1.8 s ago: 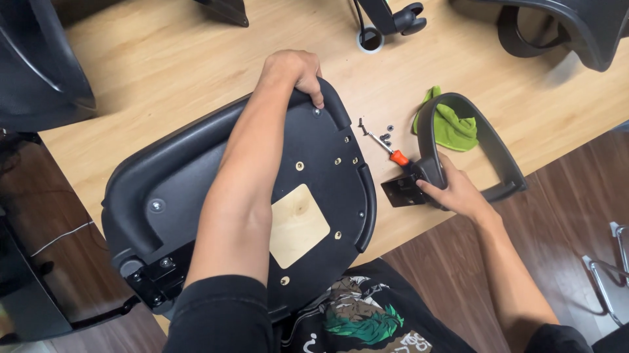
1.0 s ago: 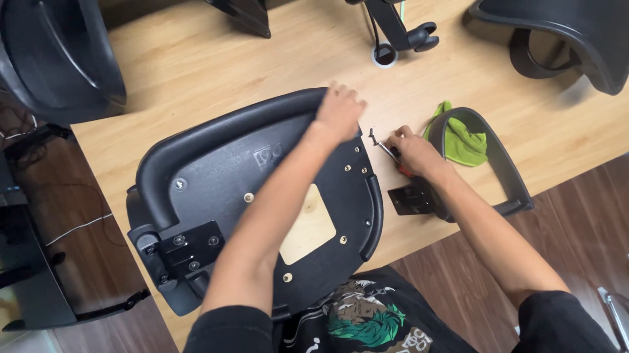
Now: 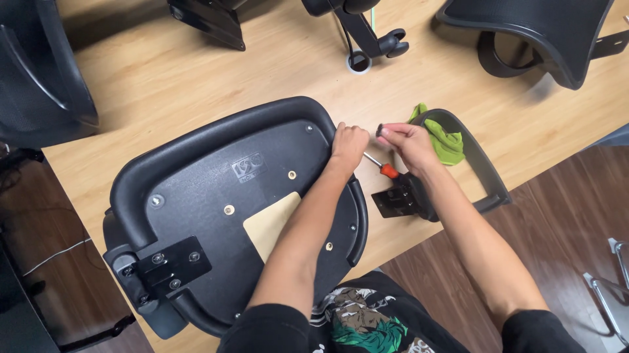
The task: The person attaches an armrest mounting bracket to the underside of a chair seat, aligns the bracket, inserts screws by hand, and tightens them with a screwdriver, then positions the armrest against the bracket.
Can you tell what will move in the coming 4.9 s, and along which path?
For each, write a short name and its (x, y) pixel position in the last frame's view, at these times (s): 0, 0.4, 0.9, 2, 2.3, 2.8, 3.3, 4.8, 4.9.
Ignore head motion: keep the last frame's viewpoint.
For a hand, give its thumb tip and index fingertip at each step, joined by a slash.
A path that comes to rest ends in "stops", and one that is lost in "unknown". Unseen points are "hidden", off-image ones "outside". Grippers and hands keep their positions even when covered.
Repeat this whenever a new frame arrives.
bunch of long black screws: (344, 138) (338, 138) (255, 198) (212, 240) (212, 246) (224, 245) (227, 240) (240, 244) (240, 245)
bunch of short black screws: (380, 130) (371, 143) (280, 179) (239, 216) (243, 215) (257, 213) (260, 211) (259, 219) (260, 217)
left hand: (357, 139)/(359, 143) (341, 145)/(338, 134) (261, 203)/(258, 189) (220, 242)/(213, 233) (222, 247)/(214, 237) (224, 248)/(229, 230) (235, 244)/(234, 229) (240, 247)/(241, 236) (240, 247)/(242, 236)
right hand: (384, 134)/(381, 130) (376, 148)/(372, 141) (283, 181)/(275, 177) (245, 215)/(236, 214) (248, 220)/(245, 217) (259, 218)/(261, 211) (261, 218)/(259, 208) (259, 220)/(257, 214) (260, 220)/(258, 213)

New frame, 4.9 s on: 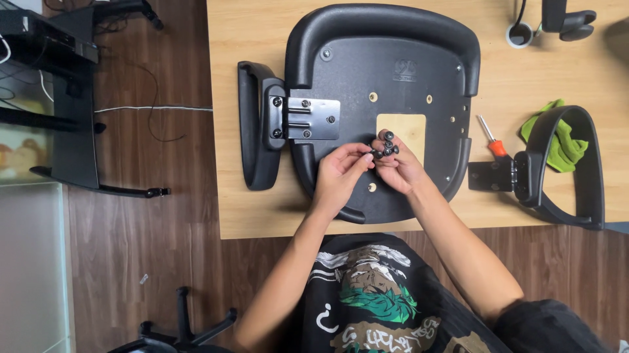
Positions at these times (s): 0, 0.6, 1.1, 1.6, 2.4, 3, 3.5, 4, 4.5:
bunch of long black screws: (376, 154) (381, 153) (376, 152) (370, 151) (369, 144) (371, 131) (405, 142) (474, 111) hidden
bunch of short black screws: (390, 143) (394, 143) (390, 146) (384, 145) (382, 143) (395, 139) (432, 136) (485, 138) (511, 162)
left hand: (368, 159)/(370, 150) (374, 158)/(375, 147) (368, 154)/(369, 145) (361, 153)/(363, 142) (377, 149)/(374, 140) (377, 136)/(375, 129) (411, 149)/(406, 142) (477, 118)/(470, 112) (491, 120)/(492, 114)
right hand: (388, 145)/(389, 138) (393, 144)/(392, 138) (392, 146)/(389, 143) (386, 146)/(386, 144) (386, 140)/(379, 138) (405, 134)/(398, 132) (440, 132)/(435, 129) (496, 136)/(491, 132) (522, 161)/(514, 153)

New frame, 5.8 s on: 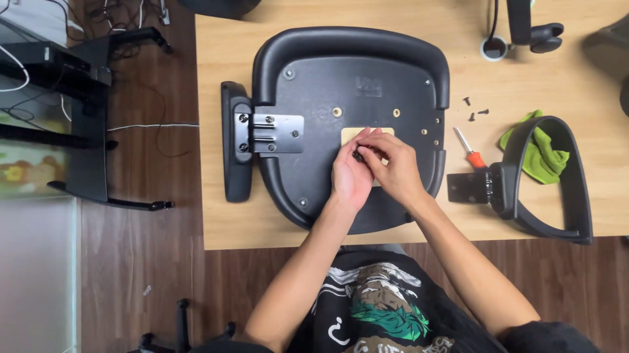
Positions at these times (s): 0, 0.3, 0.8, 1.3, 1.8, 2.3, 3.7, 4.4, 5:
black chair seat with attached armrest: (351, 128) (351, 128) (351, 128) (350, 136) (348, 140) (344, 142) (344, 136) (343, 132) (346, 130)
orange and blue screwdriver: (475, 159) (475, 159) (475, 159) (475, 159) (475, 159) (472, 158) (338, 159) (325, 140) (318, 140)
bunch of short black screws: (359, 155) (342, 158) (351, 174) (352, 187) (347, 184) (332, 188) hidden hidden (259, 166)
left hand: (351, 140)/(371, 128) (332, 150)/(353, 132) (350, 173)/(363, 157) (353, 176)/(370, 171) (342, 176)/(362, 167) (329, 187)/(347, 173) (256, 163)/(264, 160) (271, 161)/(271, 152) (276, 161)/(273, 146)
right hand: (364, 151)/(363, 140) (360, 150)/(357, 138) (457, 166)/(462, 155) (456, 176)/(457, 179) (462, 170)/(468, 173) (463, 163)/(475, 153) (340, 172)/(346, 147) (335, 153)/(344, 136) (329, 153)/(337, 135)

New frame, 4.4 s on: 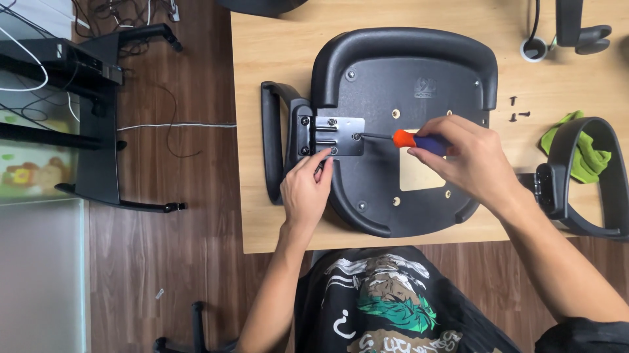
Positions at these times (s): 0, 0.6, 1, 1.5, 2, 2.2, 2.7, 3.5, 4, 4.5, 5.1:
orange and blue screwdriver: (403, 139) (398, 142) (397, 141) (435, 139) (498, 159) (504, 181) (526, 166) (525, 130) (530, 128) (532, 131) (492, 141)
bunch of short black screws: hidden (315, 169) (323, 163) (374, 161) (481, 164) (534, 180) (590, 165) (580, 132) (577, 119) (623, 135) (623, 135)
left hand: (331, 160)/(329, 150) (333, 159)/(329, 143) (307, 153)/(331, 134) (368, 163)/(371, 141) (417, 167)/(425, 154) (443, 180)/(453, 166) (471, 173)/(480, 157) (481, 135)/(481, 125) (484, 136)/(502, 113) (479, 143)/(492, 131) (472, 200)/(477, 193)
right hand: (414, 153)/(425, 135) (409, 152)/(420, 134) (410, 149)/(417, 130) (444, 147)/(458, 133) (482, 171)/(486, 174) (467, 193)/(461, 174) (479, 170)/(474, 171) (490, 135)/(495, 137) (496, 133)/(502, 135) (501, 137)/(511, 133) (468, 149)/(473, 143)

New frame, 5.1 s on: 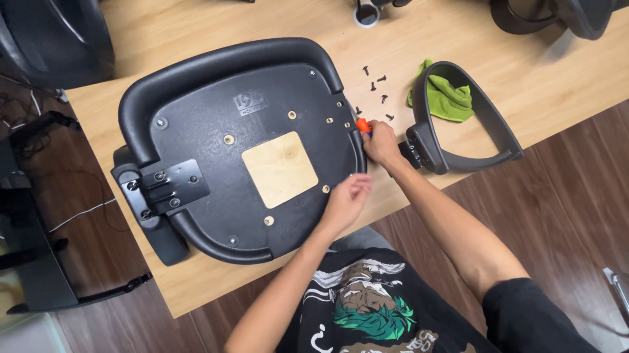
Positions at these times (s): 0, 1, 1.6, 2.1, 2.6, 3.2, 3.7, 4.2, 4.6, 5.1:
black chair seat with attached armrest: (243, 150) (248, 159) (242, 171) (260, 167) (273, 165) (261, 165) (254, 179) (256, 182) (264, 172) (271, 161)
black loop armrest with metal bracket: (459, 120) (472, 130) (485, 92) (416, 84) (401, 122) (406, 127) (489, 99) (480, 113) (481, 108) (478, 107)
orange and blue screwdriver: (363, 126) (387, 130) (387, 130) (387, 130) (387, 130) (387, 130) (387, 130) (387, 130) (387, 130) (380, 126)
left hand: (367, 189)/(372, 180) (349, 103)/(354, 88) (336, 114)/(340, 106) (352, 96)/(360, 98) (365, 94)/(385, 91) (358, 96)/(364, 93) (359, 108)/(358, 107) (357, 112)/(356, 112) (347, 109)/(357, 102) (189, 127)/(198, 115)
right hand: (363, 135)/(368, 126) (423, 161)/(442, 149) (455, 125)/(472, 102) (422, 107)/(427, 99) (412, 112)/(398, 119) (417, 117)/(406, 120) (464, 110)/(480, 96) (440, 134)/(460, 119) (438, 129)/(462, 103) (380, 128)/(395, 121)

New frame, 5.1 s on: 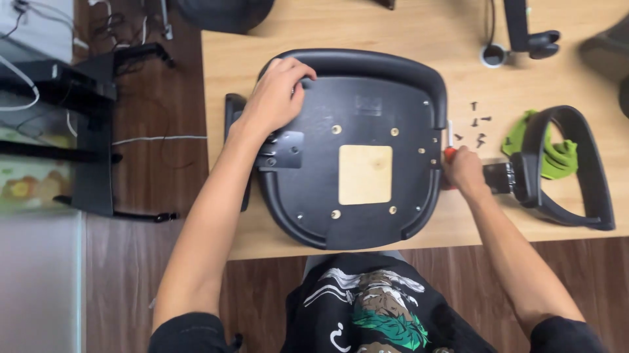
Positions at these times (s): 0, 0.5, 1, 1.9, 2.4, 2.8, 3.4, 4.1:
black chair seat with attached armrest: (352, 147) (339, 142) (339, 143) (336, 149) stops
orange and blue screwdriver: (450, 153) (384, 117) (281, 149) (269, 161) (269, 158) (230, 194) (204, 208) (188, 205)
left hand: (298, 88)/(311, 81) (249, 178)/(254, 173) (240, 154)/(266, 146) (245, 167)/(270, 160) (253, 168)/(272, 161) stops
right hand: (442, 154)/(459, 153) (403, 124)/(409, 108) (290, 161)/(298, 146) (276, 174)/(281, 152) (297, 168)/(294, 146) (282, 193)/(276, 168) (255, 203)/(253, 181) (241, 194)/(228, 172)

